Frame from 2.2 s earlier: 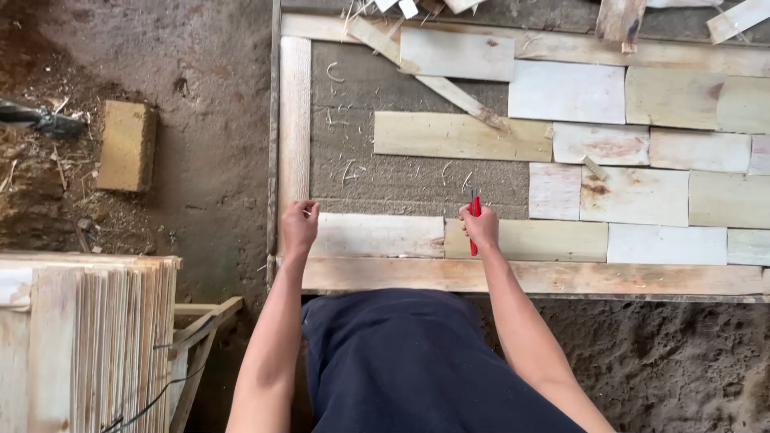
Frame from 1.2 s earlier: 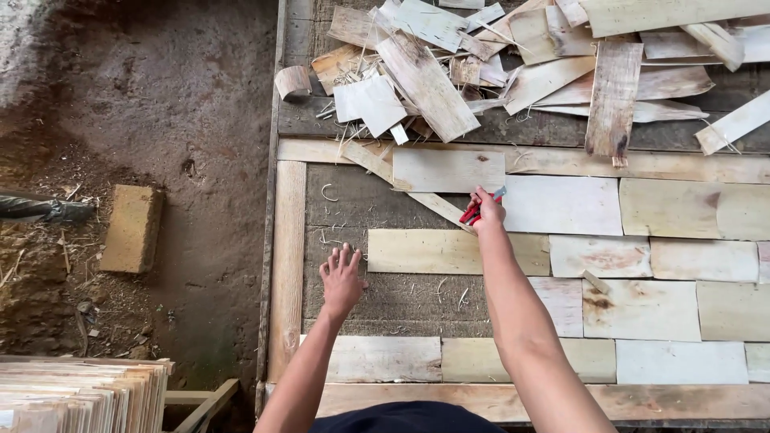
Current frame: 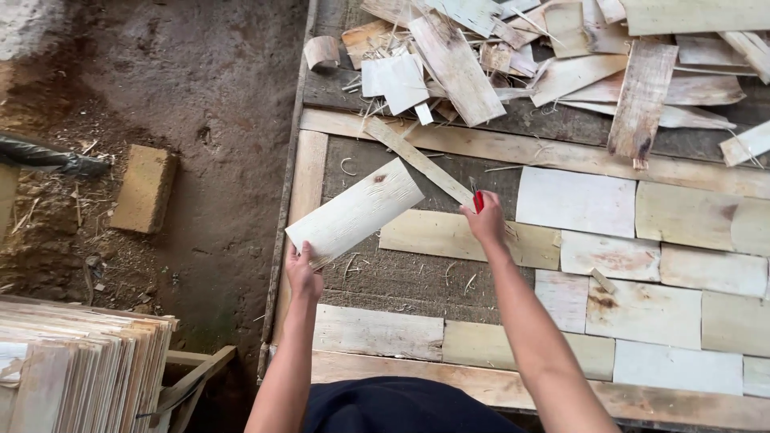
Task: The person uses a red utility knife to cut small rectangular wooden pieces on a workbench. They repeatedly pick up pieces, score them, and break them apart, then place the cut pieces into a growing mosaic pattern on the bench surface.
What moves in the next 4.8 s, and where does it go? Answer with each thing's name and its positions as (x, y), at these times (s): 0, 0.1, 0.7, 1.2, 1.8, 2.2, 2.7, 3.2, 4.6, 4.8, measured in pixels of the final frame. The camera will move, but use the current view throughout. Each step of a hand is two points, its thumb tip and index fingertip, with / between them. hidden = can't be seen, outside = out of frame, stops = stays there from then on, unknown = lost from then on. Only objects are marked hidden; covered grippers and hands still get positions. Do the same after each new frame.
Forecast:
red utility knife: (478, 200) (476, 196) (526, 183) (479, 189) (406, 124) (395, 129) (387, 228) (454, 141) (375, 303) (359, 315)
pale rectangular veneer piece with a knot: (355, 213) (349, 215) (357, 229) (224, 177) (268, 213) (266, 212) (267, 209) (266, 210) (328, 232) (338, 208)
long narrow veneer strip: (427, 167) (428, 166) (487, 96) (561, 98) stops
small white square veneer piece: (403, 83) (403, 83) (403, 83) (403, 83) (410, 89) (386, 100) (365, 220) (459, 54) hidden hidden
left hand: (304, 240)/(301, 232) (298, 242)/(296, 235) (295, 243)/(299, 239) (261, 221)/(236, 221) (265, 225)/(262, 225) (263, 222)/(262, 223) (264, 220)/(264, 220) (263, 221)/(262, 221) (249, 253)/(251, 243) (295, 280)/(285, 261)
right hand: (462, 208)/(477, 194) (460, 214)/(474, 196) (507, 173)/(519, 171) (464, 175)/(466, 177) (397, 107)/(401, 117) (381, 115)/(388, 119) (372, 222)/(376, 220) (443, 113)/(447, 118) (359, 283)/(367, 268) (336, 297)/(342, 284)

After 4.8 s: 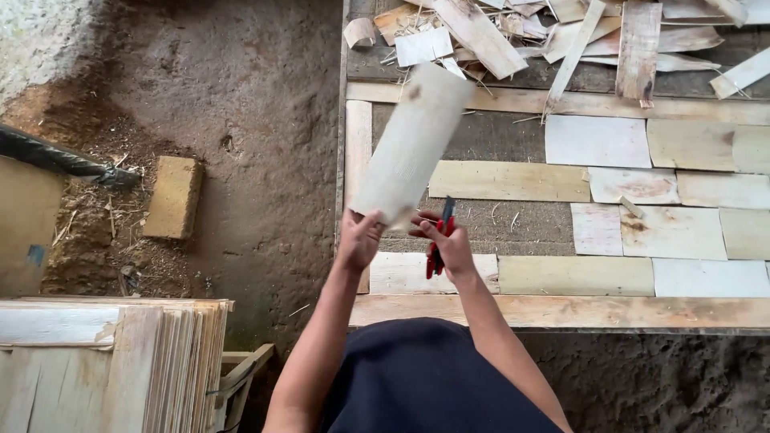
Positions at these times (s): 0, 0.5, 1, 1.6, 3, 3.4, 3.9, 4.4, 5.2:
red utility knife: (440, 237) (448, 230) (446, 227) (437, 214) (444, 233) (455, 237) (493, 215) (498, 190) (493, 189)
pale rectangular veneer piece with a knot: (411, 144) (370, 160) (352, 170) (357, 185) (356, 165) (383, 201) (427, 198) (431, 175) (427, 179)
left hand: (377, 215)/(364, 202) (397, 214)/(384, 200) (391, 208)/(374, 202) (393, 200)/(381, 201) (382, 200)/(367, 189) (365, 209)/(347, 201) (378, 222)/(368, 195) (389, 196)/(377, 172) (386, 201)/(374, 176)
right hand: (420, 221)/(420, 214) (418, 230)/(427, 211) (438, 213)/(427, 228) (427, 209)/(433, 217) (431, 210)/(425, 208) (438, 221)/(445, 218) (476, 203)/(485, 196) (482, 181)/(488, 174) (476, 184)/(482, 177)

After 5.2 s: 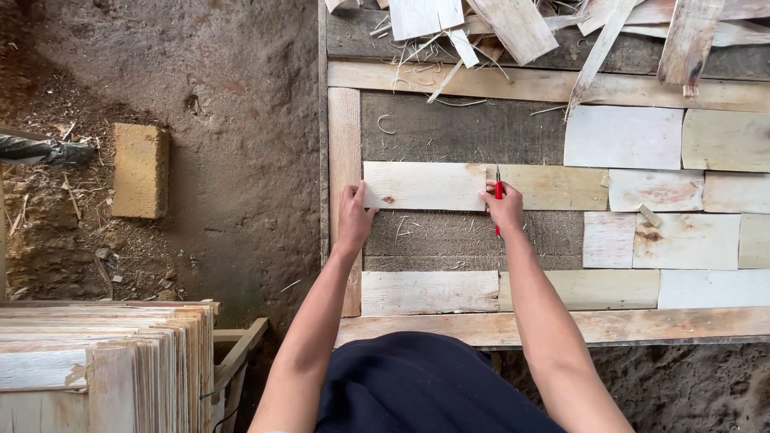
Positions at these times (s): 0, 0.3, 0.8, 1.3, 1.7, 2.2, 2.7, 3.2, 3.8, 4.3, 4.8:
red utility knife: (498, 200) (496, 200) (497, 202) (496, 204) (496, 204) (452, 200) (435, 201) (431, 198) (431, 200) (429, 213) (431, 237)
left hand: (377, 213)/(364, 184) (376, 213)/(363, 185) (378, 216)/(363, 188) (376, 218)/(363, 190) (379, 218)/(363, 190) (407, 204)/(416, 186) stops
right hand: (480, 194)/(487, 183) (479, 194)/(486, 183) (479, 196)/(486, 187) (479, 198)/(484, 188) (478, 198)/(484, 188) (448, 189)/(444, 197) (433, 192)/(436, 197) (431, 191)/(431, 197) (428, 200)/(429, 202) (430, 212)/(429, 212) (427, 239)/(427, 239)

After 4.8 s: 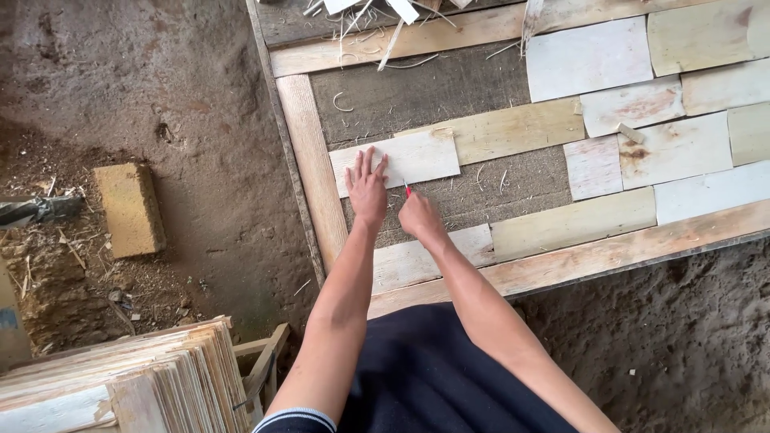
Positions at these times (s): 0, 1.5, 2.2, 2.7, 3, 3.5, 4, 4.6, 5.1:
red utility knife: (414, 206) (537, 248) (576, 89) (551, 34) (545, 42) (568, 180) (565, 237) (454, 239) (430, 240)
pale rectangular veneer piece with a knot: (395, 162) (447, 203) (448, 205) (451, 204) (451, 203) (447, 201) (447, 203) (377, 201) (378, 188)
long narrow veneer strip: (533, 12) (533, 12) (533, 12) outside outside (576, 77) (598, 140) (404, 173) (374, 184)
left hand: (384, 179)/(386, 158) (444, 234)/(427, 185) (434, 230)/(436, 190) (433, 228)/(438, 189) (437, 228)/(437, 189) (442, 230)/(436, 191) (442, 231)/(433, 187) (378, 227)/(360, 189) (359, 193)/(355, 176)
right hand: (410, 207)/(412, 208) (532, 235)/(523, 241) (562, 81)/(555, 86) (534, 19)/(540, 29) (527, 35)/(537, 34) (551, 175)/(555, 174) (549, 229)/(554, 227) (437, 247)/(439, 236) (415, 247)/(413, 238)

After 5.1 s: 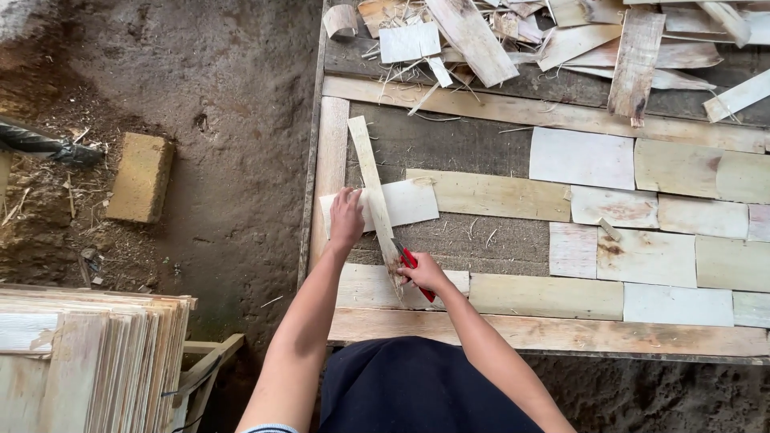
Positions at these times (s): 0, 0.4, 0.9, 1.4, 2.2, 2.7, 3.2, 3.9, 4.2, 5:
red utility knife: (413, 268) (404, 273) (406, 272) (407, 271) (408, 272) (409, 272) (412, 275) (410, 244) (400, 212) (389, 209)
left hand: (361, 208)/(362, 192) (377, 214)/(374, 191) (382, 218)/(377, 191) (382, 219)/(377, 193) (382, 219)/(377, 193) (384, 222)/(378, 194) (383, 221)/(377, 193) (382, 221)/(376, 193) stops
right hand: (397, 271)/(397, 263) (391, 276)/(389, 260) (395, 275)/(392, 261) (395, 276)/(392, 261) (397, 277)/(393, 263) (395, 276)/(394, 267) (395, 272)/(396, 273) (404, 241)/(400, 246) (397, 208)/(399, 212) (382, 211)/(385, 217)

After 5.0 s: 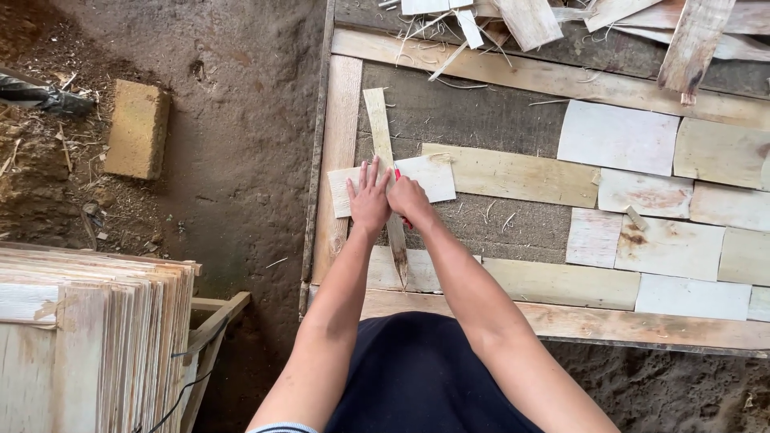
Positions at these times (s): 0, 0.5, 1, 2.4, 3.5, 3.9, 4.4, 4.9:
red utility knife: (401, 188) (409, 230) (412, 234) (405, 210) (406, 189) (402, 183) (402, 185) (404, 201)
right hand: (394, 191)/(396, 195) (401, 237)/(401, 237) (407, 231)/(408, 240) (399, 213)/(405, 213) (401, 192)/(405, 195) (397, 186)/(400, 190) (395, 190)/(402, 187) (400, 208)/(405, 205)

